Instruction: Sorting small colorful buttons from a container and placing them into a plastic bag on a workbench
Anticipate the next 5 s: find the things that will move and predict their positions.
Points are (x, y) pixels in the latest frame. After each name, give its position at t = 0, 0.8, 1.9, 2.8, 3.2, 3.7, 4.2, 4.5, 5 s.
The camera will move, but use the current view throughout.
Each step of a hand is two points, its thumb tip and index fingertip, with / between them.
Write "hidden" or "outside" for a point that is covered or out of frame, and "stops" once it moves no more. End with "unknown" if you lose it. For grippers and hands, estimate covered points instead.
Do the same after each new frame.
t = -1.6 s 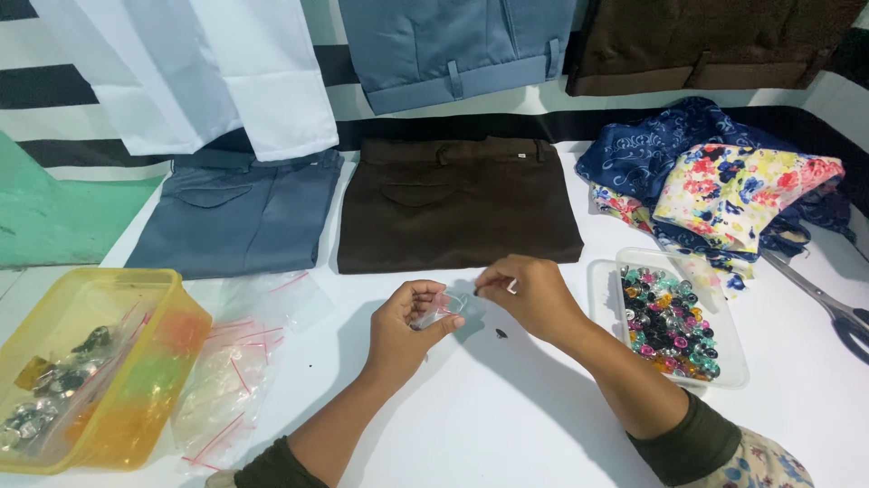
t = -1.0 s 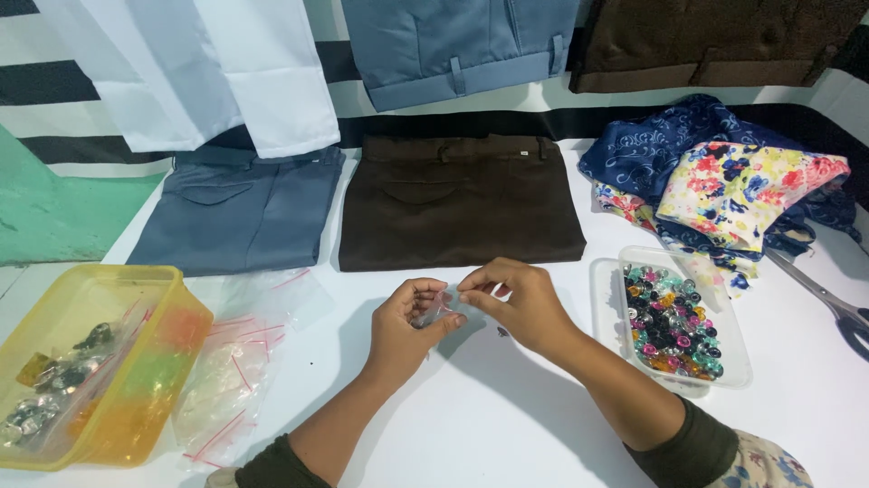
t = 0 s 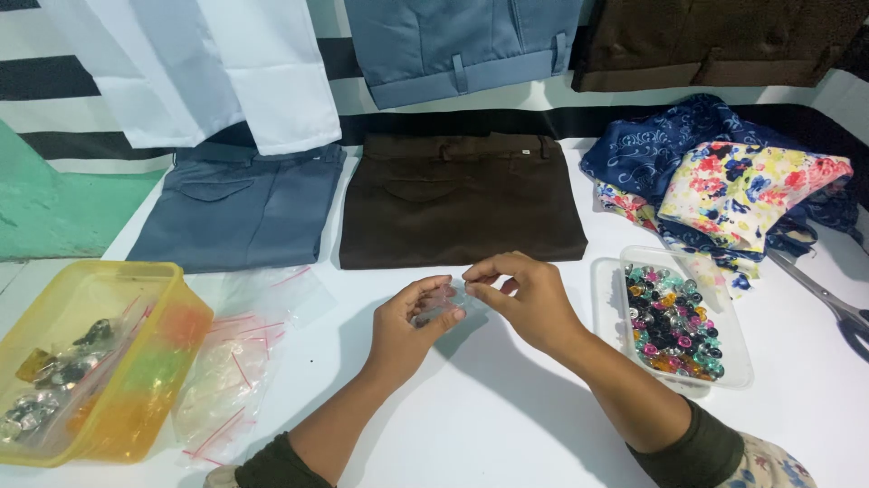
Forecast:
small clear zip bag of metal buttons: (444, 306) (457, 327) (277, 390) (74, 338) (59, 350) (59, 350) hidden hidden hidden
left hand: (465, 313)/(451, 280) (450, 296)/(458, 286) (325, 410)/(302, 405) (56, 350)/(58, 357) (60, 359)/(70, 349) (296, 300)/(304, 296) (611, 327)/(613, 318) (642, 330)/(639, 322) (645, 328)/(645, 319)
right hand: (472, 291)/(467, 277) (461, 307)/(464, 300) (306, 365)/(303, 360) (137, 327)/(149, 325) (114, 301)/(120, 311) (424, 289)/(404, 286) (674, 300)/(654, 283) (672, 323)/(657, 311) (665, 324)/(656, 315)

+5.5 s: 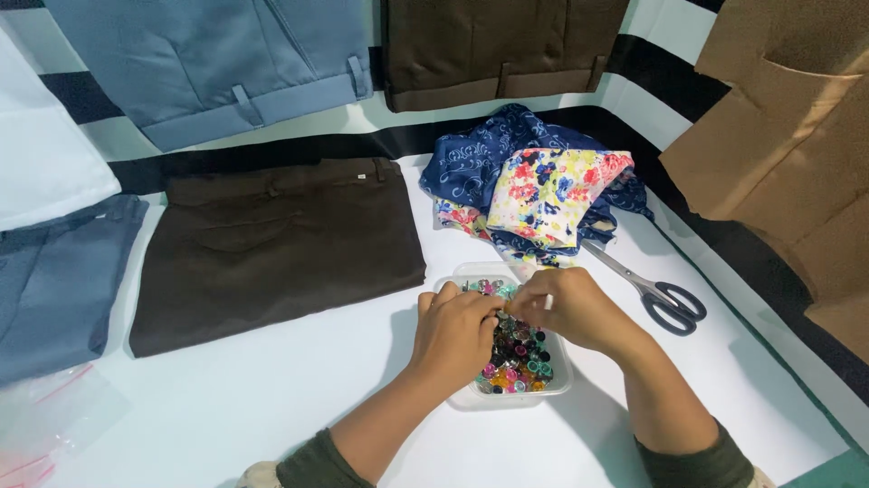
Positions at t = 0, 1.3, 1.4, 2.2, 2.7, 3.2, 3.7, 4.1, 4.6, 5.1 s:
round silver button: hidden hidden (433, 323) (317, 360) (309, 357) stops
left hand: (491, 317)/(501, 305) (454, 319)/(452, 318) (419, 338)/(420, 342) (307, 370)/(306, 368) (298, 364)/(304, 353) (480, 347)/(475, 339) (479, 330)/(480, 332) (477, 315)/(479, 315) (471, 307)/(473, 306) (320, 338)/(326, 345)
right hand: (520, 317)/(510, 312) (503, 295)/(493, 286) (485, 300)/(479, 292) (327, 356)/(319, 353) (346, 364)/(324, 349) (505, 317)/(496, 311) (501, 322)/(502, 318) (498, 306)/(496, 301) (502, 293)/(494, 294) (382, 369)/(389, 368)

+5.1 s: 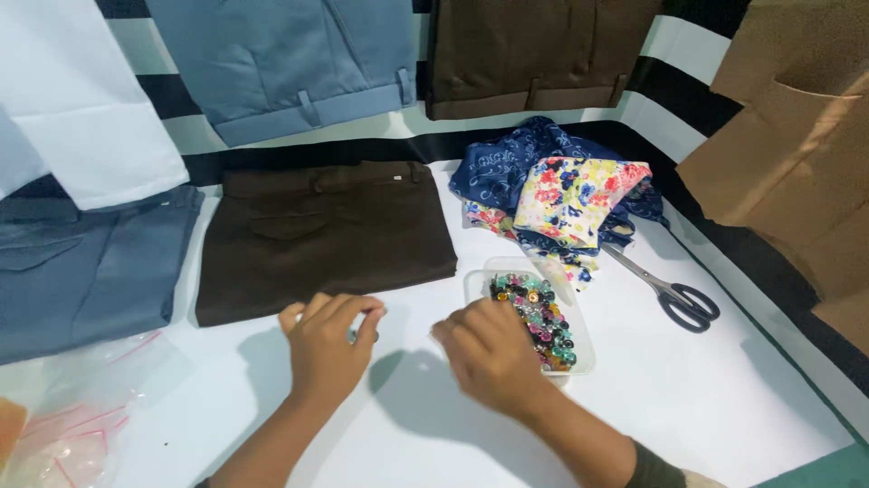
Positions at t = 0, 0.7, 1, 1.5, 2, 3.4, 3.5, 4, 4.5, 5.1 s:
round silver button: (382, 310) (357, 339) stops
left hand: (373, 308)/(378, 315) (351, 342)/(358, 341) (350, 331)/(357, 324) (479, 331)/(485, 327) (501, 312)/(495, 314) (517, 290)/(511, 283) (509, 286)/(509, 284) (506, 294)/(502, 294) (510, 317)/(504, 318) (510, 310)/(506, 312)
right hand: (436, 331)/(441, 331) (370, 335)/(369, 339) (379, 330)/(376, 331) (526, 291)/(518, 282) (515, 307)/(516, 298) (527, 290)/(523, 281) (530, 289)/(521, 281) (527, 300)/(523, 298) (523, 357)/(519, 320) (531, 301)/(519, 288)

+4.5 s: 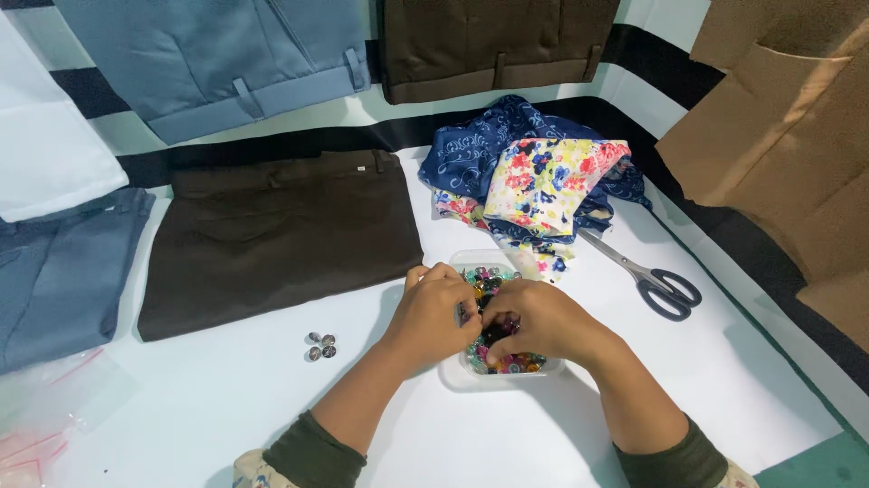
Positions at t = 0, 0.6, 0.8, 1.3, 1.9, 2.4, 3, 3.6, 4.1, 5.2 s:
round silver button: hidden hidden hidden hidden (330, 349) (314, 368) stops
left hand: (476, 319)/(470, 321) (477, 311)/(471, 313) (478, 314)/(473, 315) (481, 325)/(479, 325) (330, 351)/(324, 355) (309, 372)/(314, 360) (387, 365)/(391, 361) (482, 316)/(480, 312) (485, 307)/(484, 303) (474, 301)/(479, 299)
right hand: (488, 363)/(486, 322) (498, 301)/(486, 287) (499, 323)/(497, 304) (506, 332)/(502, 327) (374, 358)/(377, 359) (335, 368)/(330, 364) (449, 308)/(446, 298) (500, 323)/(495, 313) (493, 309)/(485, 299) (496, 337)/(489, 318)

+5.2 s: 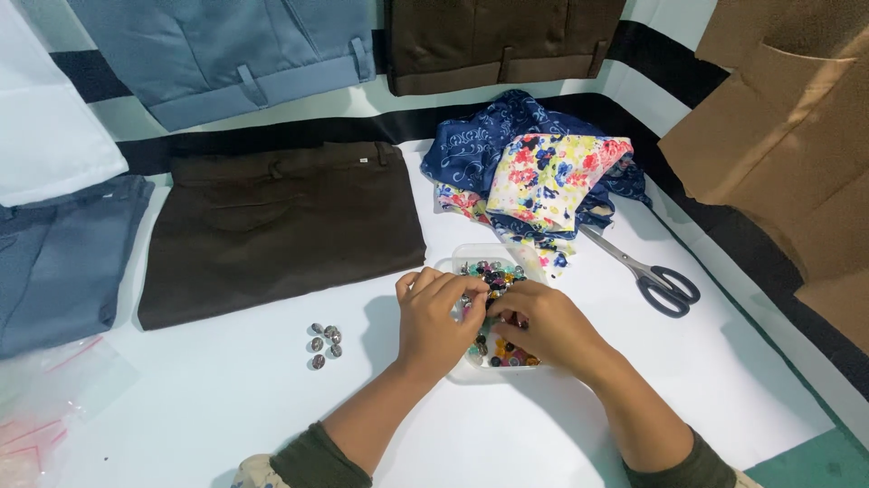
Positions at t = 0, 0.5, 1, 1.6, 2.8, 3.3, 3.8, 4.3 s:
round silver button: hidden hidden hidden (384, 356) (325, 379) stops
round silver button: hidden hidden hidden (417, 356) (340, 377) stops
left hand: (480, 295)/(485, 292) (480, 297)/(485, 293) (482, 299)/(487, 292) (378, 357)/(378, 356) (309, 367)/(316, 355) (314, 362)/(312, 337) (308, 358)/(308, 332) outside
right hand: (501, 331)/(493, 312) (500, 327)/(487, 314) (491, 356)/(483, 345) (421, 359)/(440, 365) (354, 355)/(334, 342) (358, 346)/(340, 325) (366, 345)/(344, 325) (145, 487)/outside

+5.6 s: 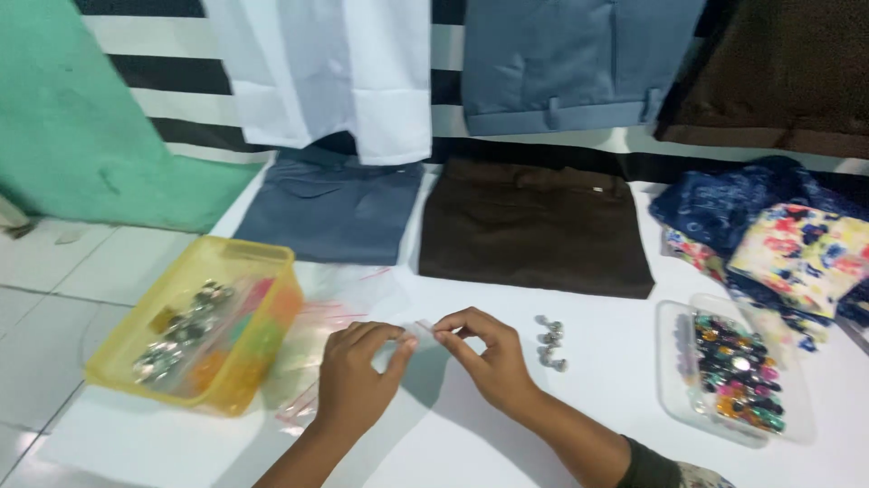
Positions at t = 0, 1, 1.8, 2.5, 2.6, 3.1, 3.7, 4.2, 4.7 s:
small clear zip bag with red seal: (421, 333) (526, 332) (517, 322) (520, 327) (519, 327) (517, 330) (526, 339) (535, 345) (523, 335)
left hand: (410, 342)/(404, 340) (520, 336)/(516, 331) (539, 337)/(524, 308) (545, 356)/(527, 311) (547, 356)/(527, 311) (546, 350)/(522, 319) (520, 328)/(528, 319) (528, 361)/(542, 316) (535, 328)/(532, 315)
right hand: (437, 334)/(434, 332) (535, 331)/(530, 326) (563, 315)/(553, 308) (556, 336)/(552, 332) (558, 335)/(554, 336) (553, 306)/(551, 310) (535, 329)/(535, 332) (537, 338)/(538, 336) (535, 325)/(539, 329)

